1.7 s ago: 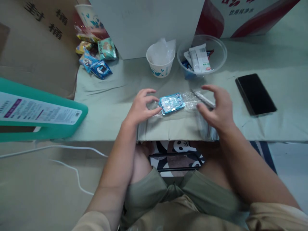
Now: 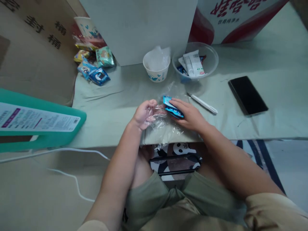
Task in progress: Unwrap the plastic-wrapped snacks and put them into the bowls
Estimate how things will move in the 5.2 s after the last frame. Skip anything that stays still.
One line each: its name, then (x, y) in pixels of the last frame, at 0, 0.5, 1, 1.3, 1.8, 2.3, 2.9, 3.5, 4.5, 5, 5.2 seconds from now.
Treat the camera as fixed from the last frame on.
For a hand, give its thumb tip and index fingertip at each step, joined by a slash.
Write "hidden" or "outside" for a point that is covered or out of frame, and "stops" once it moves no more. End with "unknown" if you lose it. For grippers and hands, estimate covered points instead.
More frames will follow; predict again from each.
light blue snack packets: (173, 108) (216, 81) (183, 62) stops
clear plastic wrap: (166, 122) (171, 120) (171, 122) (166, 121) (164, 138) (167, 117) (171, 114) (167, 110) (160, 121) (160, 129) (165, 134)
left hand: (154, 106)/(152, 106) (151, 102)/(150, 104) (159, 114)/(158, 110) (149, 118)/(146, 118) (151, 134)/(136, 128) (143, 107)/(138, 100) (143, 101)/(142, 101) (140, 102)/(138, 97) (141, 109)/(139, 98) (151, 112)/(148, 92) (153, 108)/(149, 91)
right hand: (173, 117)/(167, 103) (209, 75)/(210, 78) (186, 94)/(183, 81) (182, 104)/(186, 85) (171, 131)/(167, 123) (190, 97)/(201, 101) (193, 99)/(197, 100) (197, 107)/(199, 109) (193, 115)/(190, 114) (171, 124)/(170, 120) (171, 125)/(163, 107)

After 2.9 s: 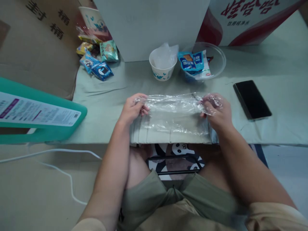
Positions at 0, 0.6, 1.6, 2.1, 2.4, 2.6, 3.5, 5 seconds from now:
clear plastic wrap: (175, 114) (172, 109) (164, 120) (165, 128) (169, 134) (175, 117) (173, 109) (174, 113)
left hand: (148, 99)/(147, 99) (144, 100)/(142, 95) (146, 107)/(144, 96) (157, 110)/(154, 90) (158, 107)/(154, 89) (145, 84)/(147, 83) (162, 109)/(163, 109) (161, 105)/(157, 109)
right hand: (199, 99)/(203, 101) (203, 108)/(204, 110) (198, 116)/(195, 115) (178, 124)/(175, 120) (177, 125)/(167, 106) (184, 108)/(182, 90) (185, 110)/(183, 111) (188, 110)/(187, 107)

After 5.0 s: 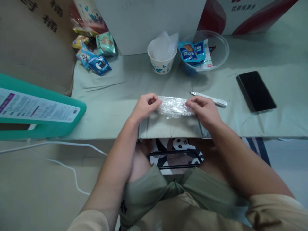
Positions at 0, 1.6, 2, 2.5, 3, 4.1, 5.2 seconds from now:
white utility knife: (209, 99) (209, 99) (209, 99) (209, 99) (209, 99) (178, 93) (208, 89)
clear plastic wrap: (173, 107) (161, 48) (158, 49) stops
dark blue snack packets: (100, 65) (100, 65) (100, 65) (98, 65) (118, 83) (156, 88) (179, 114)
clear plastic wrap: (100, 65) (100, 65) (100, 65) (98, 64) (118, 83) (161, 88) (190, 123)
left hand: (160, 99)/(157, 103) (162, 57)/(161, 56) (165, 50)/(162, 56) (110, 76)/(103, 63) (126, 79)/(123, 76) (162, 94)/(152, 79) (183, 130)/(187, 111)
right hand: (188, 102)/(187, 101) (170, 99)/(166, 104) (168, 102)/(164, 107) (157, 111)/(157, 116) (162, 112)/(161, 117) (179, 97)/(176, 106) (205, 95)/(206, 86)

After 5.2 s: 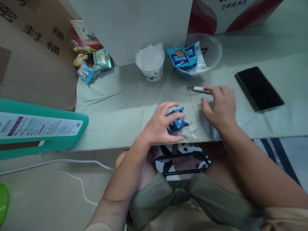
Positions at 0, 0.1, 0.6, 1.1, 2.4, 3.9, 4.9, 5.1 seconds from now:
dark blue snack packets: (177, 120) (178, 120) (179, 106) (169, 104) (168, 107) hidden hidden (209, 49)
clear plastic wrap: (187, 130) (188, 129) (176, 102) (169, 105) (156, 125) (156, 112) (155, 115) (148, 114)
left hand: (181, 137)/(184, 118) (179, 135)/(186, 122) (170, 104)/(169, 96) (151, 101)/(146, 96) (129, 106)/(127, 107) (142, 97)/(145, 98) (144, 97)/(145, 97) (143, 97)/(142, 100)
right hand: (203, 99)/(203, 90) (200, 100)/(197, 92) (180, 108)/(181, 98) (195, 105)/(192, 107) (188, 115)/(184, 105) unknown

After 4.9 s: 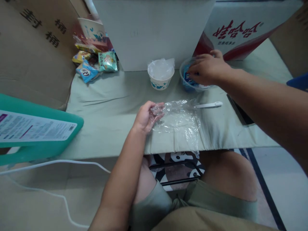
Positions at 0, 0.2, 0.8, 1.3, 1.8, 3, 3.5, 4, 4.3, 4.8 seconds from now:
clear plastic wrap: (177, 122) (173, 120) (168, 130) (169, 133) (172, 136) (177, 119) (181, 129) (172, 126) (170, 128) (186, 152)
left hand: (155, 104)/(158, 104) (156, 104)/(154, 107) (157, 121)/(157, 110) (152, 116)/(151, 113) (155, 118)/(150, 123) (155, 141)/(157, 143) (155, 127)/(151, 128) (142, 130)/(140, 133) (148, 122)/(141, 111) (177, 150)/(174, 135)
right hand: (189, 73)/(191, 72) (191, 104)/(186, 103) (173, 140)/(171, 138) (186, 122)/(183, 115) (192, 120)/(192, 113) (195, 151)/(184, 141) (214, 130)/(212, 118) (197, 120)/(200, 111) (192, 134)/(188, 125) (188, 154)/(183, 133)

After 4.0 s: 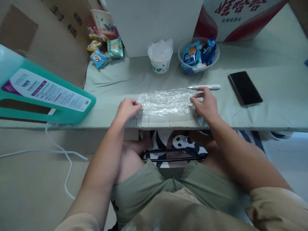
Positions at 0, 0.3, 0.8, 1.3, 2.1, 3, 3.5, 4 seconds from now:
clear plastic wrap: (167, 104) (165, 106) (173, 121) (175, 106) (177, 108) (175, 108) (174, 107) (179, 107)
left hand: (140, 107)/(138, 109) (145, 101)/(140, 91) (163, 116)/(164, 105) (172, 107)/(169, 111) (158, 106)/(164, 106) (168, 106)/(170, 103) (160, 105)/(160, 98) (179, 107)/(176, 100)
right hand: (191, 99)/(194, 91) (183, 109)/(180, 102) (176, 124)/(174, 108) (176, 103)/(178, 107) (195, 102)/(189, 97) (182, 103)/(185, 102) (185, 106)/(187, 99) (183, 104)/(188, 108)

